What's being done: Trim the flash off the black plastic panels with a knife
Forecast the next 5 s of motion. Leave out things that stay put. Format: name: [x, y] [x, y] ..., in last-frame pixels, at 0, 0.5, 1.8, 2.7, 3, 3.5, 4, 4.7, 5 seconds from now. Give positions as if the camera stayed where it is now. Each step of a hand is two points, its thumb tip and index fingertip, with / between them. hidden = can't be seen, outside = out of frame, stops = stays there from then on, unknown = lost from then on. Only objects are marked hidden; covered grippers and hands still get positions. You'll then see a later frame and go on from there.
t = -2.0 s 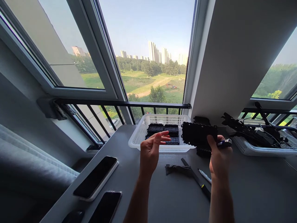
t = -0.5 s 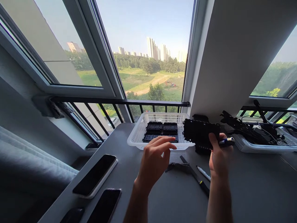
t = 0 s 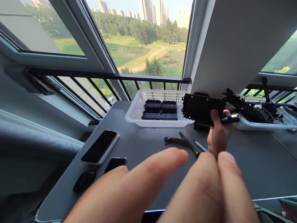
black plastic panel: [203, 110] [205, 110] [187, 114] [181, 111] [183, 114] [185, 115] [181, 112] stops
blue lighter: [230, 119] [233, 120] [212, 116] [173, 129] [171, 130] [173, 127] [180, 122] [194, 119] [181, 121]
right hand: [212, 111]/[218, 118] [216, 111]/[219, 118] [198, 111]/[201, 118] [172, 122]/[171, 131] [172, 123]/[171, 131] [175, 123]/[174, 130] [183, 119]/[182, 126] [198, 115]/[196, 122] [183, 118]/[182, 125]

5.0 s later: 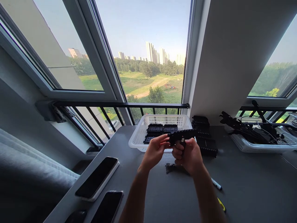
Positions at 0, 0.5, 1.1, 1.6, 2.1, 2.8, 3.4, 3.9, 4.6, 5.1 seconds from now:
black plastic panel: [181, 136] [177, 132] [178, 133] [178, 138] [176, 136] [181, 135] [181, 135] [182, 135] [170, 128] [178, 134]
blue lighter: [182, 144] [195, 139] [196, 140] [195, 140] [191, 145] [183, 147] [187, 146] [183, 146] [186, 141] [200, 138]
left hand: [170, 143]/[171, 137] [169, 138]/[166, 129] [174, 139]/[172, 139] [172, 138]/[170, 132] [171, 138]/[169, 133] [173, 141]/[174, 134] [173, 142]/[174, 133] [174, 142]/[175, 134] [166, 135]/[156, 127] [170, 136]/[168, 133]
right hand: [185, 142]/[183, 149] [188, 136]/[191, 144] [185, 135]/[185, 139] [185, 136]/[185, 139] [191, 136]/[186, 143] [183, 140]/[184, 148] [188, 138]/[187, 145] [184, 138]/[183, 146] [179, 136]/[178, 139] [191, 132]/[190, 134]

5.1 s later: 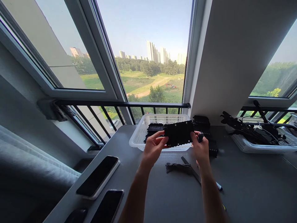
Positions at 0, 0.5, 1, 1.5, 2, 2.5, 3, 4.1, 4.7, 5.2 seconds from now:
black plastic panel: [179, 134] [176, 131] [184, 137] [186, 139] [181, 136] [180, 136] [182, 136] [177, 136] stops
blue lighter: [200, 138] [187, 142] [175, 154] [177, 149] [187, 144] [191, 143] [179, 151] [194, 138] stops
left hand: [170, 136]/[168, 133] [169, 135]/[167, 132] [173, 140]/[172, 138] [173, 142]/[175, 139] [171, 140]/[169, 136] [171, 140]/[169, 135] [172, 139]/[172, 136] [171, 137]/[169, 134] stops
right hand: [192, 132]/[191, 134] [184, 137]/[179, 141] [176, 145]/[174, 155] [179, 144]/[180, 152] [190, 140]/[190, 147] [194, 138]/[194, 146] [181, 139]/[178, 150] [185, 138]/[188, 137] stops

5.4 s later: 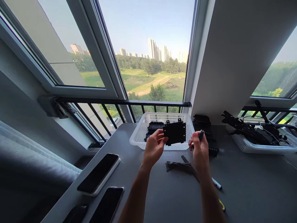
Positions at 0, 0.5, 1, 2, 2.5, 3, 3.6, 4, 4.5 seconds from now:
black plastic panel: [174, 133] [180, 134] [181, 135] [172, 131] [172, 142] [180, 130] [179, 129] [183, 131] [183, 133]
blue lighter: [200, 136] [179, 147] [181, 147] [197, 140] [196, 136] [204, 137] [179, 149] [176, 149] [176, 148]
left hand: [170, 138]/[168, 133] [172, 141]/[173, 139] [171, 142]/[175, 139] [169, 136]/[168, 131] [170, 138]/[168, 130] [169, 136]/[165, 127] [171, 138]/[168, 127] [172, 139]/[170, 128] [171, 141]/[171, 129]
right hand: [193, 134]/[192, 140] [180, 140]/[179, 149] [183, 141]/[182, 147] [193, 133]/[193, 142] [188, 137]/[194, 139] [191, 134]/[198, 139] [179, 142]/[178, 149] stops

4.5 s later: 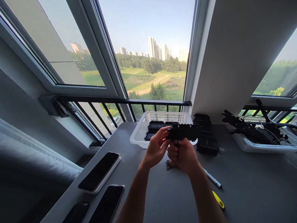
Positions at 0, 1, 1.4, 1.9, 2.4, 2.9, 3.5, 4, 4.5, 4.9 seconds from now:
black plastic panel: [184, 132] [179, 128] [178, 128] [181, 136] [177, 172] [169, 184] [186, 220] [189, 193] [181, 155] [185, 144]
blue lighter: [176, 147] [189, 142] [190, 141] [203, 143] [204, 180] [183, 189] [185, 191] stops
flat file with yellow and black handle: [215, 196] [215, 196] [215, 196] [215, 196] [215, 196] [215, 196] [215, 196] [215, 196] [215, 196] [206, 194]
left hand: [172, 140]/[172, 128] [169, 137]/[167, 126] [169, 136]/[167, 125] [171, 141]/[166, 134] [169, 179]/[164, 168] [162, 196]/[156, 185] outside [182, 196]/[175, 176] [177, 157]/[169, 146] [180, 146]/[173, 137]
right hand: [178, 142]/[178, 150] [191, 136]/[191, 145] [192, 133]/[190, 143] [189, 140]/[194, 144] [200, 178]/[197, 169] [193, 202]/[184, 180] [205, 204]/[195, 205] [211, 193]/[197, 186] [213, 186]/[209, 178] [208, 187]/[205, 180]

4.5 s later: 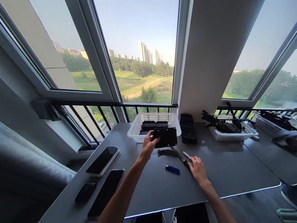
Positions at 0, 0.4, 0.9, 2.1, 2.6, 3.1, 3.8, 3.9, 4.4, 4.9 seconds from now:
black plastic panel: [165, 138] [167, 130] [166, 129] [164, 129] [164, 128] [163, 128] [161, 127] stops
flat file with yellow and black handle: [182, 159] [180, 157] [197, 140] [167, 130] [170, 129] [170, 129] [177, 126] [174, 127] [175, 127] [177, 126]
left hand: [161, 137]/[157, 133] [163, 130]/[160, 126] [162, 128]/[159, 126] [161, 128]/[159, 125] [160, 128]/[158, 125] [159, 128]/[156, 125] stops
right hand: [190, 163]/[188, 159] [187, 165]/[186, 161] [196, 148]/[193, 147] [169, 130]/[177, 135] [170, 130]/[178, 135] [172, 129]/[180, 135] [177, 127]/[184, 134] [174, 128]/[182, 134] [175, 128]/[182, 135] [178, 127]/[184, 134]

